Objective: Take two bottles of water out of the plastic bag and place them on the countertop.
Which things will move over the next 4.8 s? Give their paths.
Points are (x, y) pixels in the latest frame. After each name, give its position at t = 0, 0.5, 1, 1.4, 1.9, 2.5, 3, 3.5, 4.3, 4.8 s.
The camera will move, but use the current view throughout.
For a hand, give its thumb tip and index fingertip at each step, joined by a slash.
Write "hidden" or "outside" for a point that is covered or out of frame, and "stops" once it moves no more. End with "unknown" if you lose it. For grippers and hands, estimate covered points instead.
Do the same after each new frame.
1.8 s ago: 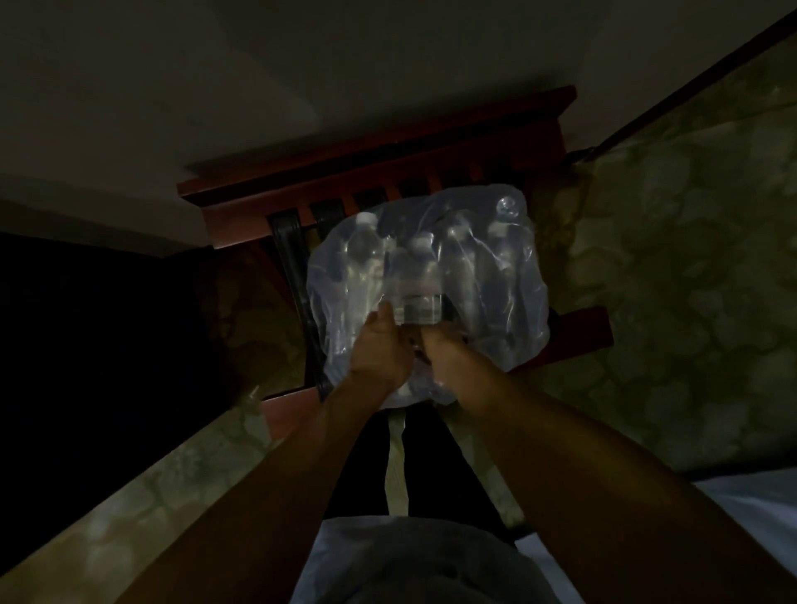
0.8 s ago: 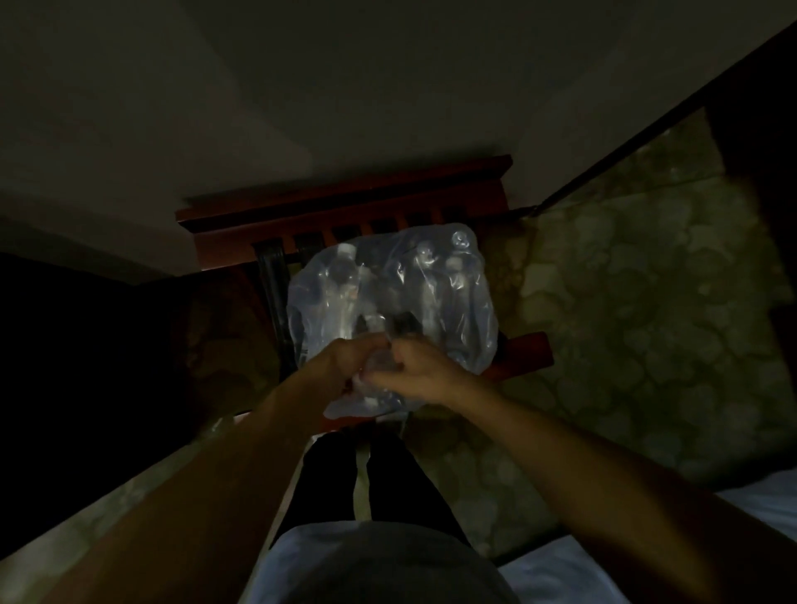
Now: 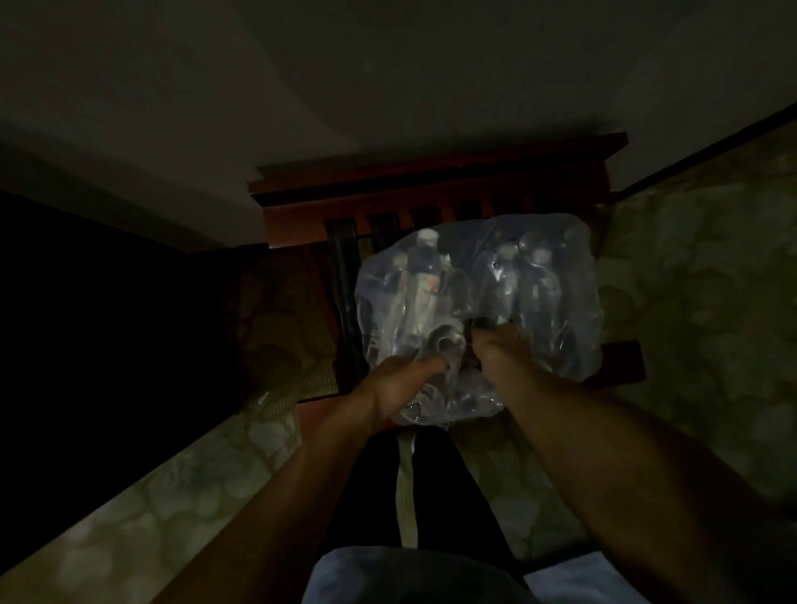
clear water bottle with white cap: (432, 371) (446, 366) (464, 369) (478, 384) hidden hidden hidden hidden hidden hidden
clear water bottle with white cap: hidden hidden (521, 341) (583, 373) hidden hidden hidden hidden hidden hidden
left hand: (444, 363)/(442, 379) (459, 335)/(457, 360) (509, 325)/(486, 335) (541, 370)/(503, 345) unknown
right hand: (477, 316)/(482, 330) (464, 321)/(476, 331) (498, 301)/(525, 319) (599, 329)/(572, 336) unknown

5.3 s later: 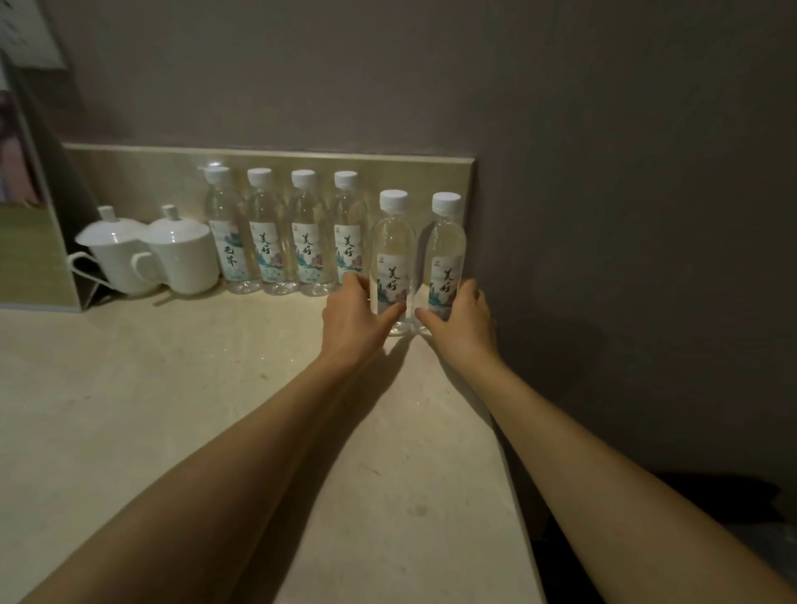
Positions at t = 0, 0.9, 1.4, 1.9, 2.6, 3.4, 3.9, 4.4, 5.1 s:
clear water bottle with white cap: (392, 263) (394, 252) (391, 243) stops
clear water bottle with white cap: (441, 263) (438, 252) (432, 243) (430, 239) (427, 235) (427, 235) (429, 235) stops
left hand: (407, 299)/(375, 287) (405, 283)/(377, 275) (398, 272)/(369, 262) (394, 270)/(372, 262) (393, 271)/(373, 266) (393, 272)/(376, 268) (395, 271)/(374, 269) (417, 252)/(416, 278) (776, 364)/(745, 381)
right hand: (418, 309)/(454, 289) (420, 294)/(449, 279) (414, 284)/(443, 273) (413, 279)/(441, 268) (411, 275)/(443, 262) (412, 272)/(444, 259) (412, 271)/(444, 261) (448, 255)/(467, 251) outside

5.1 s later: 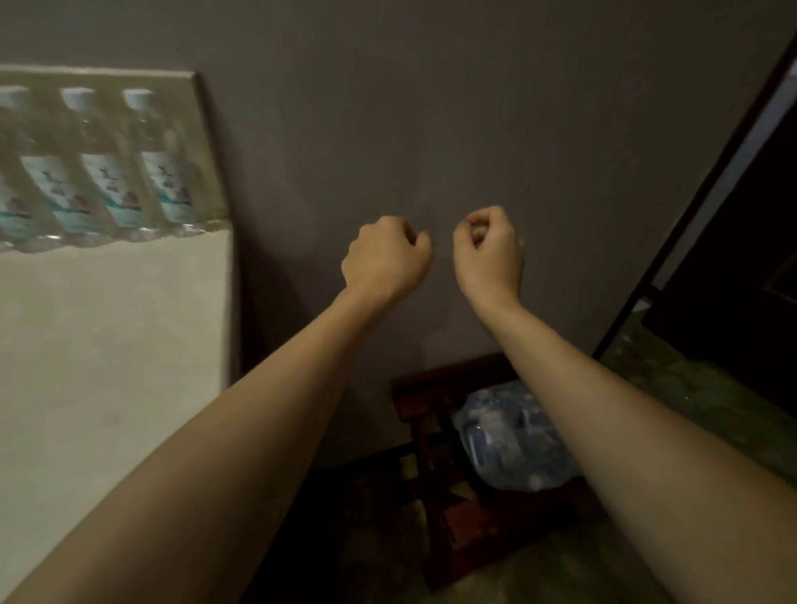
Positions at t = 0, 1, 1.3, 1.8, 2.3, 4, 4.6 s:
clear water bottle with white cap: hidden hidden hidden hidden hidden (507, 429) (528, 417)
left hand: (426, 226)/(419, 246) (533, 379)/(539, 386) (540, 401)/(540, 414) (532, 430)/(523, 439) (503, 416)/(501, 424) (511, 405)/(515, 422) (516, 395)/(521, 411)
right hand: (465, 222)/(467, 223) (556, 393)/(553, 403) (547, 411)/(549, 416) (532, 434)/(530, 436) (496, 434)/(499, 442) (504, 449)/(511, 452) (515, 405)/(522, 417)

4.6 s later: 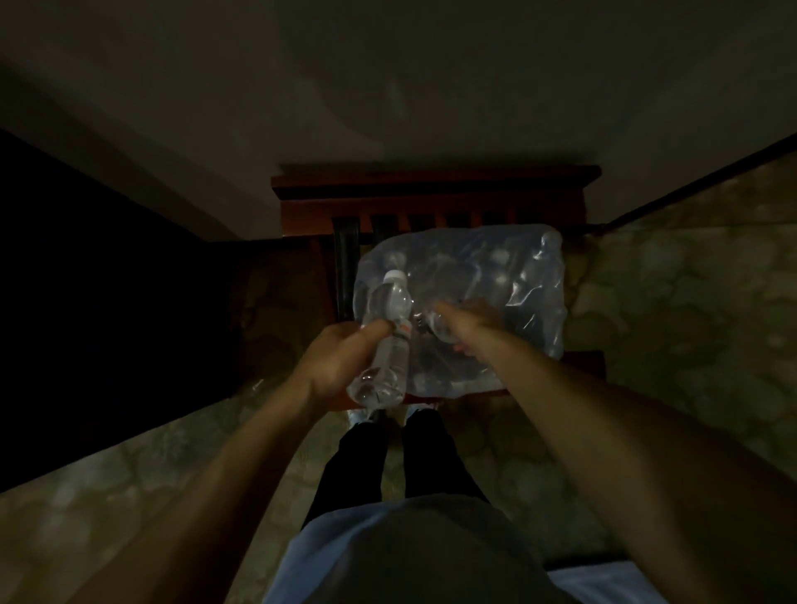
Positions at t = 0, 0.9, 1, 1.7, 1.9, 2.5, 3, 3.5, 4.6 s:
clear water bottle with white cap: (386, 339) (344, 274) (303, 268) hidden hidden hidden hidden hidden hidden
clear water bottle with white cap: (442, 321) (432, 241) (399, 247) hidden hidden hidden hidden hidden hidden
left hand: (395, 319)/(399, 341) (328, 255)/(380, 282) (284, 266)/(359, 279) unknown
right hand: (425, 301)/(439, 312) (461, 253)/(437, 247) (441, 288)/(410, 245) unknown

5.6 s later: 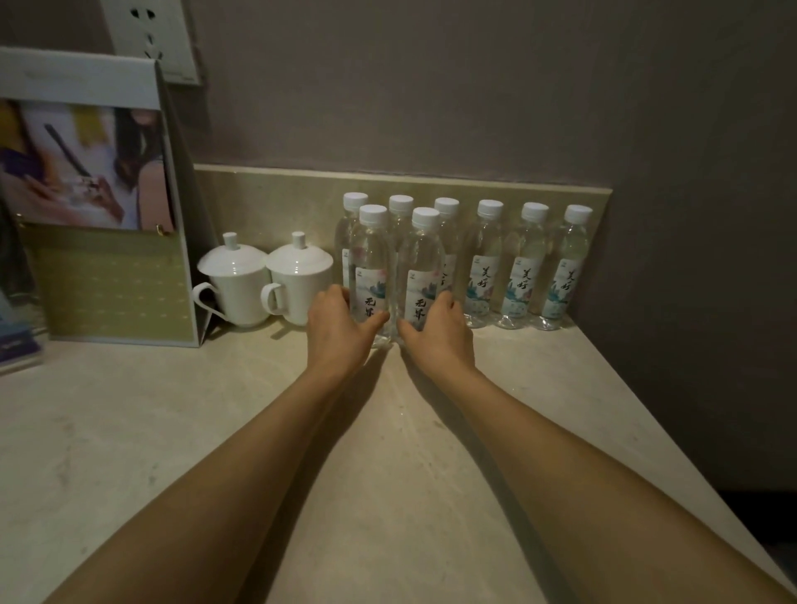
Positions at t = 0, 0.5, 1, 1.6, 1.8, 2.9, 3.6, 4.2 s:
left hand: (386, 308)/(359, 297) (391, 310)/(366, 296) (389, 310)/(365, 294) (395, 316)/(365, 303) (384, 317)/(361, 311) outside outside outside
right hand: (400, 318)/(441, 294) (401, 318)/(443, 294) (400, 317)/(442, 295) (396, 323)/(440, 299) (418, 326)/(451, 307) outside outside outside

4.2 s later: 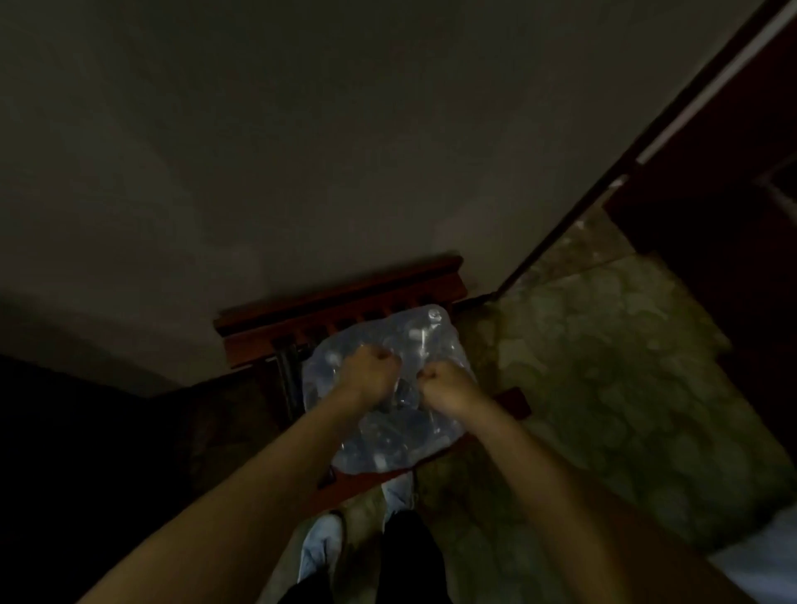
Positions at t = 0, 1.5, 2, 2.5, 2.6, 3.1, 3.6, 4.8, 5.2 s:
clear water bottle with white cap: hidden hidden hidden hidden hidden (387, 404) (375, 342) (35, 288) outside
clear water bottle with white cap: hidden hidden (394, 421) (410, 406) (408, 400) (413, 381) (413, 320) (107, 210) outside
left hand: (392, 357)/(398, 372) (401, 446)/(390, 438) unknown
right hand: (422, 382)/(417, 392) (381, 405)/(376, 395) (382, 415)/(375, 416) (397, 403)/(391, 408) (400, 396)/(394, 403) (404, 392)/(401, 360) (397, 292)/(417, 311) (106, 232)/(118, 241) outside

